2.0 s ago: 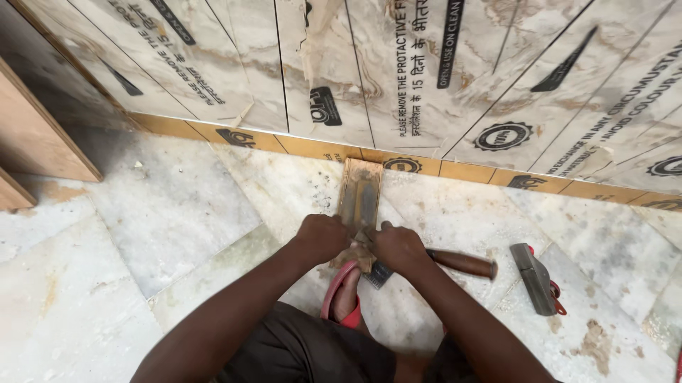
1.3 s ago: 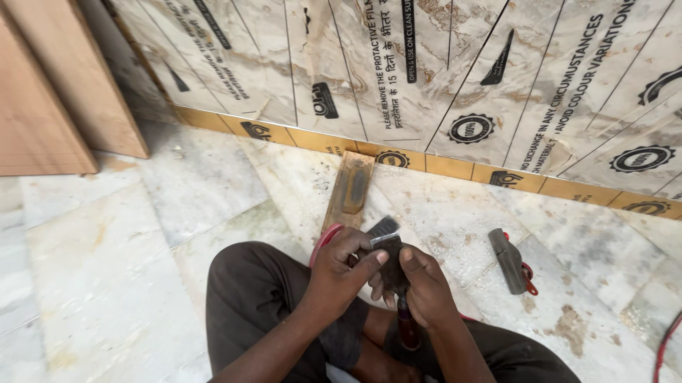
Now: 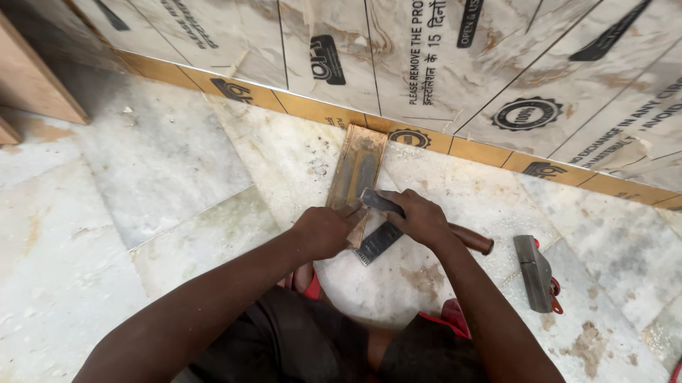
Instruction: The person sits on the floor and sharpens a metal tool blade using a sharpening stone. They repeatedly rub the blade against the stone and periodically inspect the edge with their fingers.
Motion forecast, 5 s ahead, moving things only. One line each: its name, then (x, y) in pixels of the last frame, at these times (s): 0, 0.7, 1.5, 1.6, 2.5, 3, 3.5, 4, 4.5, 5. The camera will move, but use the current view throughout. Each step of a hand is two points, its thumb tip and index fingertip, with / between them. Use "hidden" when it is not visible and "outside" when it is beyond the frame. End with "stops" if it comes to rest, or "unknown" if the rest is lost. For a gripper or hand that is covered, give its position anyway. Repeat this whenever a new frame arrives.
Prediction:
wide chisel with brown wooden handle: (428, 221) (437, 198) (437, 214) (436, 206) (438, 203) (436, 206) (431, 214) (432, 224) (442, 231) (439, 236)
left hand: (346, 248)/(361, 209) (377, 211)/(376, 184) (379, 227)/(376, 189) (384, 220)/(376, 184) (385, 214)/(378, 181) (380, 222)/(374, 197) (375, 226)/(366, 201) (370, 241)/(368, 205) (381, 252)/(378, 213) (375, 252)/(372, 215)
right hand: (387, 216)/(384, 193) (388, 193)/(387, 177) (390, 209)/(385, 188) (390, 198)/(386, 178) (390, 194)/(388, 173) (387, 205)/(382, 189) (381, 210)/(375, 190) (386, 219)/(379, 202) (391, 226)/(384, 204) (392, 227)/(381, 203)

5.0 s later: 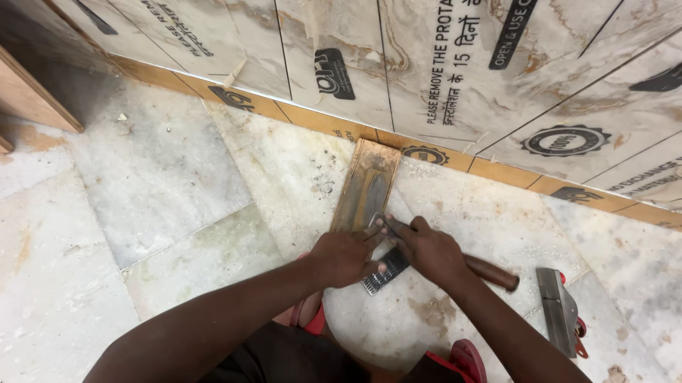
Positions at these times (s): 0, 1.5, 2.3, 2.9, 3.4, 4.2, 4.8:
wide chisel with brown wooden handle: (448, 253) (445, 219) (433, 381) outside outside outside (473, 295)
left hand: (382, 265)/(381, 228) (388, 231)/(383, 196) (413, 335)/(405, 310) (403, 336)/(386, 356) outside outside (394, 299)/(377, 284)
right hand: (400, 241)/(391, 217) (395, 208)/(393, 189) (459, 313)/(413, 314) (445, 341)/(395, 344) (451, 343)/(425, 341) (448, 340)/(418, 323) (412, 267)/(413, 236)

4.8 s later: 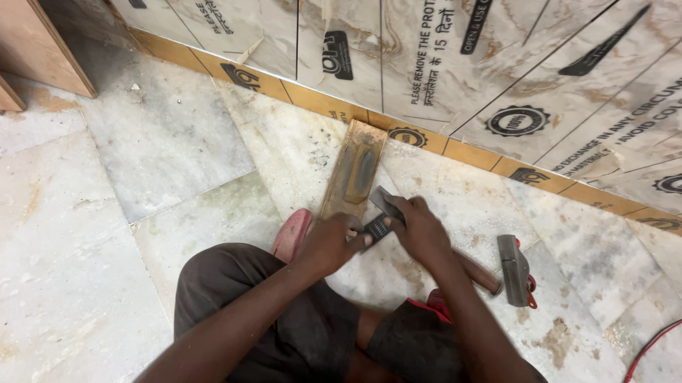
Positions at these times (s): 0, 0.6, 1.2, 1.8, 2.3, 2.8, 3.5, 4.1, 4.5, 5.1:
wide chisel with brown wooden handle: (435, 240) (432, 210) (429, 202) (426, 194) (424, 197) (428, 205) (425, 225) (431, 190) (427, 226) (416, 237)
left hand: (372, 238)/(357, 230) (366, 233)/(371, 184) (359, 203)/(370, 172) (361, 197)/(374, 162) (368, 198)/(374, 166) (365, 200)/(369, 178) (354, 217)/(368, 188) (368, 177)/(378, 157) (392, 174)/(387, 160) (404, 203)/(399, 200)
right hand: (386, 218)/(389, 193) (376, 198)/(372, 182) (381, 181)/(376, 171) (380, 176)/(379, 166) (383, 178)/(380, 165) (384, 187)/(379, 178) (375, 203)/(371, 183) (385, 168)/(386, 154) (436, 185)/(413, 190) (431, 205)/(403, 210)

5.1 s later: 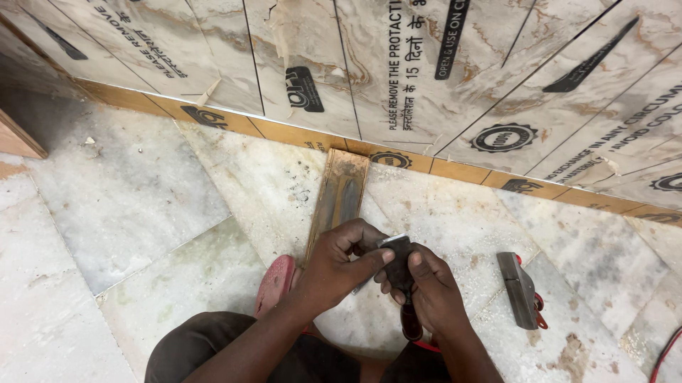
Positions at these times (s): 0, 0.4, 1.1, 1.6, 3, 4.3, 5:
wide chisel with brown wooden handle: (405, 289) (400, 293) (400, 290) (396, 292) (418, 228) (415, 210) (418, 237)
left hand: (388, 255)/(383, 253) (384, 248)/(377, 250) (374, 240)/(372, 249) (349, 220)/(372, 243) (343, 232)/(354, 211) (354, 222)/(354, 197) (343, 249)/(356, 216)
right hand: (418, 250)/(389, 254) (415, 252)/(386, 254) (408, 255)/(384, 262) (405, 253)/(380, 260) (367, 209)/(373, 208) (373, 190)/(379, 188) (374, 214)/(377, 213)

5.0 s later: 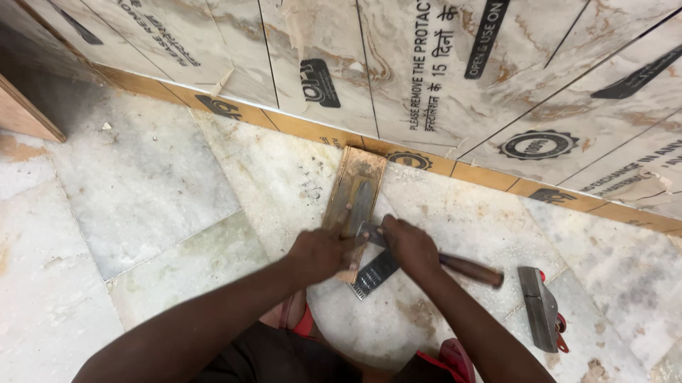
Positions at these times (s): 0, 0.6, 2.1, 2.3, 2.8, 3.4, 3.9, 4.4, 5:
wide chisel with brown wooden handle: (432, 256) (430, 296) (432, 269) (436, 272) (433, 269) (436, 260) (434, 242) (433, 236) (433, 256)
left hand: (351, 266)/(367, 232) (387, 255)/(376, 226) (360, 284)/(357, 247) (356, 292)/(359, 245) (355, 276)/(366, 234) (349, 269)/(353, 233) (353, 253)/(353, 223) (354, 250)/(360, 213) (350, 266)/(365, 220)
right hand: (387, 230)/(390, 228) (414, 245)/(410, 242) (373, 259)/(373, 242) (375, 260)/(370, 244) (374, 251)/(372, 238) (375, 246)/(371, 227) (383, 225)/(378, 211) (379, 218)/(375, 206) (378, 234)/(374, 221)

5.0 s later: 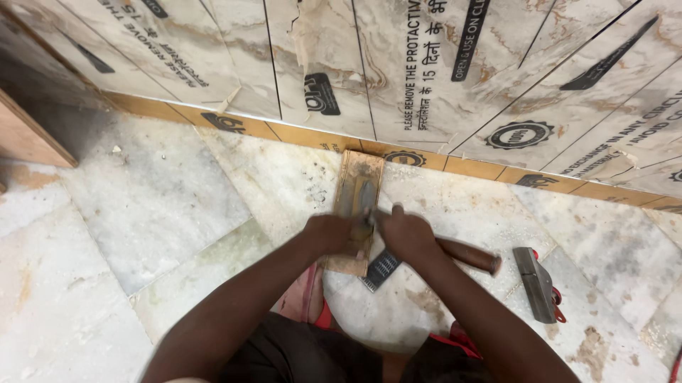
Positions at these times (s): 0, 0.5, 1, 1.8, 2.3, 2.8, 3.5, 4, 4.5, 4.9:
wide chisel with brown wooden handle: (435, 242) (461, 215) (440, 313) (431, 315) (428, 312) (455, 250) (439, 230) (433, 228) (432, 225) (435, 231)
left hand: (358, 257)/(369, 213) (387, 199)/(373, 167) (423, 263)/(425, 261) (424, 273)/(420, 262) (421, 271)/(417, 258) (344, 231)/(342, 211) (354, 262)/(363, 217) (345, 258)/(361, 216) (346, 240)/(362, 205) (345, 250)/(361, 219)
right hand: (382, 225)/(377, 213) (416, 184)/(421, 166) (460, 272)/(425, 273) (458, 279)/(419, 281) (455, 286)/(415, 275) (395, 249)/(390, 226) (382, 236)/(375, 220) (375, 230)/(373, 219) (375, 219)/(373, 203) (381, 231)/(374, 214)

